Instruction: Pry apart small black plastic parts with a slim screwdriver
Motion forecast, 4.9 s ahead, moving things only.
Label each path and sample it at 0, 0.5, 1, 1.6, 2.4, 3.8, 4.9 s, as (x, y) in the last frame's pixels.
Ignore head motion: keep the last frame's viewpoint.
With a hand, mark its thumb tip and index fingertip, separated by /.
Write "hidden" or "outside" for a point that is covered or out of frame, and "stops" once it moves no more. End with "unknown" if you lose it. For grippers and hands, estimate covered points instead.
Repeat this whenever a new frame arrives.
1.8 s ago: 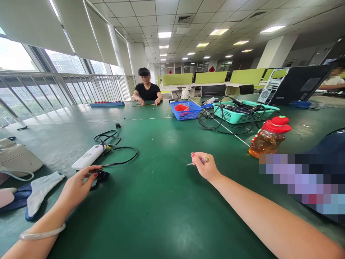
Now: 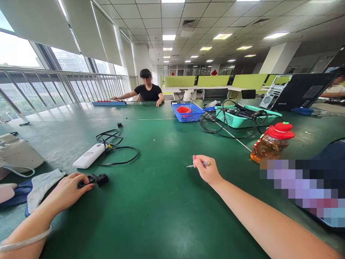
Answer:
slim screwdriver: (199, 165) (199, 164) (199, 165) (198, 163) (194, 175) (188, 186) (188, 184)
black plastic housing: (102, 180) (103, 182) (103, 179) (153, 178) (175, 166) stops
black plastic cover: (88, 180) (99, 174) (99, 181) hidden hidden hidden hidden
left hand: (93, 183)/(87, 186) (101, 176)/(100, 168) (106, 181)/(106, 172) (152, 182)/(157, 174) (178, 170)/(179, 163) stops
right hand: (194, 156)/(199, 169) (194, 156)/(199, 169) (193, 156)/(199, 170) (192, 154)/(198, 167) (184, 172)/(188, 178) (177, 185)/(184, 185) (179, 182)/(186, 186)

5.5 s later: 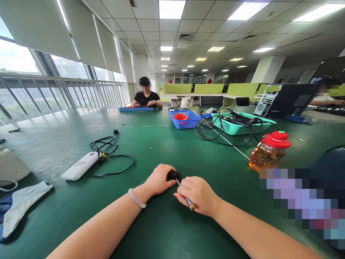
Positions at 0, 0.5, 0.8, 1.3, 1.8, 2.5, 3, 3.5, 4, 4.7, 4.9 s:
slim screwdriver: (185, 196) (186, 199) (193, 181) (186, 195) (188, 188) (190, 185) (192, 179) (197, 174) (192, 185) (193, 185) (191, 190)
right hand: (177, 192)/(183, 197) (176, 197)/(183, 199) (183, 175)/(188, 184) (176, 192)/(182, 196) (177, 187)/(183, 191) (182, 180)/(184, 187) (185, 175)/(187, 182) (189, 165)/(195, 177) (183, 180)/(191, 187) (183, 179)/(192, 189) (181, 186)/(186, 194)

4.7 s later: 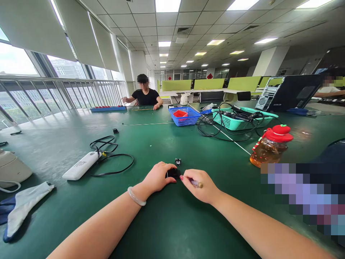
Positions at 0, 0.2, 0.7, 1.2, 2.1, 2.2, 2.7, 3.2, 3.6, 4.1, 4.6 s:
slim screwdriver: (192, 182) (190, 187) (198, 172) (199, 169) (192, 167) (193, 168) (194, 165) (193, 166) stops
black plastic housing: (174, 174) (175, 176) (175, 176) (174, 174) (173, 174) (173, 174) (172, 174) (154, 185) (98, 189) (92, 191) (93, 190)
small black plastic insert with metal contacts: (178, 161) (178, 161) (178, 161) (178, 161) (178, 163) (175, 166) hidden hidden hidden (88, 185) hidden
black plastic cover: hidden hidden hidden (172, 167) (169, 169) (165, 169) (151, 172) (130, 187) (62, 208) (74, 203) hidden
left hand: (176, 180)/(177, 169) (177, 182)/(179, 170) (178, 183)/(179, 173) (173, 171)/(176, 161) (170, 172)/(174, 167) (170, 171)/(171, 163) (177, 177)/(179, 171) (157, 186)/(160, 184) (105, 186)/(106, 183) (83, 183)/(90, 179) (90, 184)/(95, 180)
right hand: (183, 176)/(191, 186) (180, 183)/(185, 191) (189, 165)/(195, 178) (192, 162)/(194, 172) (186, 165)/(185, 168) (188, 164)/(186, 170) (190, 162)/(188, 167) (189, 164)/(186, 169) stops

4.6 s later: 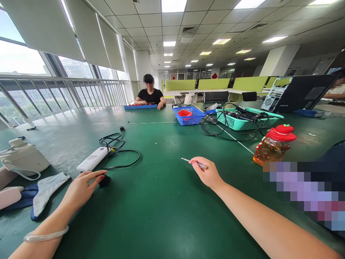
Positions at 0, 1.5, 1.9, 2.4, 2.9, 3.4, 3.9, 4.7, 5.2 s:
slim screwdriver: (196, 163) (195, 165) (194, 165) (195, 165) (194, 166) (191, 173) (190, 188) stops
black plastic housing: (105, 181) (101, 182) (102, 182) (102, 184) (102, 178) (172, 176) (178, 169) stops
left hand: (102, 175)/(105, 173) (107, 182)/(109, 168) (107, 184)/(110, 172) (108, 185)/(110, 170) (104, 181)/(104, 174) (174, 181)/(177, 173) (178, 170)/(180, 164) stops
right hand: (192, 162)/(190, 165) (191, 163)/(189, 167) (191, 163)/(189, 168) (191, 164)/(189, 168) (190, 165)/(188, 169) (185, 172)/(185, 174) (181, 187)/(188, 189) stops

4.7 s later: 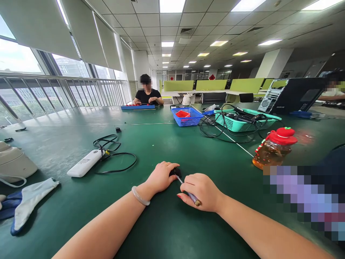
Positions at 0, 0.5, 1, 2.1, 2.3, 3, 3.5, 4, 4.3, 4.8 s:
slim screwdriver: (190, 194) (189, 194) (187, 193) (195, 182) (197, 177) (195, 174) (197, 174) (196, 181) (195, 186) (194, 192)
black plastic housing: (175, 172) (175, 173) (176, 173) (174, 172) (175, 171) (175, 174) (176, 175) (177, 178) (177, 178) (178, 181)
left hand: (176, 176)/(179, 166) (176, 176)/(179, 168) (176, 176)/(179, 167) (178, 177)/(179, 166) (178, 178)/(178, 162) (178, 179)/(180, 163) (177, 181)/(181, 168) (179, 185)/(183, 170) (181, 190)/(185, 173) (182, 191)/(186, 175)
right hand: (179, 192)/(184, 194) (179, 194)/(184, 195) (179, 190)/(184, 193) (187, 178)/(187, 184) (189, 173)/(188, 178) (188, 167)/(192, 177) (189, 166)/(193, 178) (186, 173)/(194, 186) (185, 182)/(191, 193) (184, 187)/(193, 197)

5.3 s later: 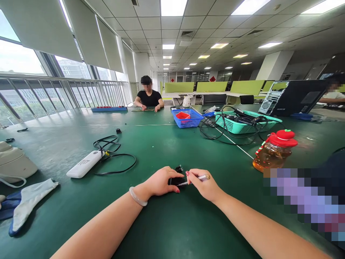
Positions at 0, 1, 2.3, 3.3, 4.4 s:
slim screwdriver: (195, 181) (194, 179) (200, 170) (199, 172) (197, 173)
black plastic housing: (177, 181) (177, 178) (175, 178) (172, 173) hidden
left hand: (181, 194)/(185, 178) (180, 188)/(181, 175) (168, 171)/(171, 170) (176, 177)/(177, 165) (121, 190)/(124, 187)
right hand: (186, 173)/(192, 188) (184, 173)/(188, 186) (192, 165)/(193, 174) (193, 164)/(193, 176) (191, 168)/(191, 178)

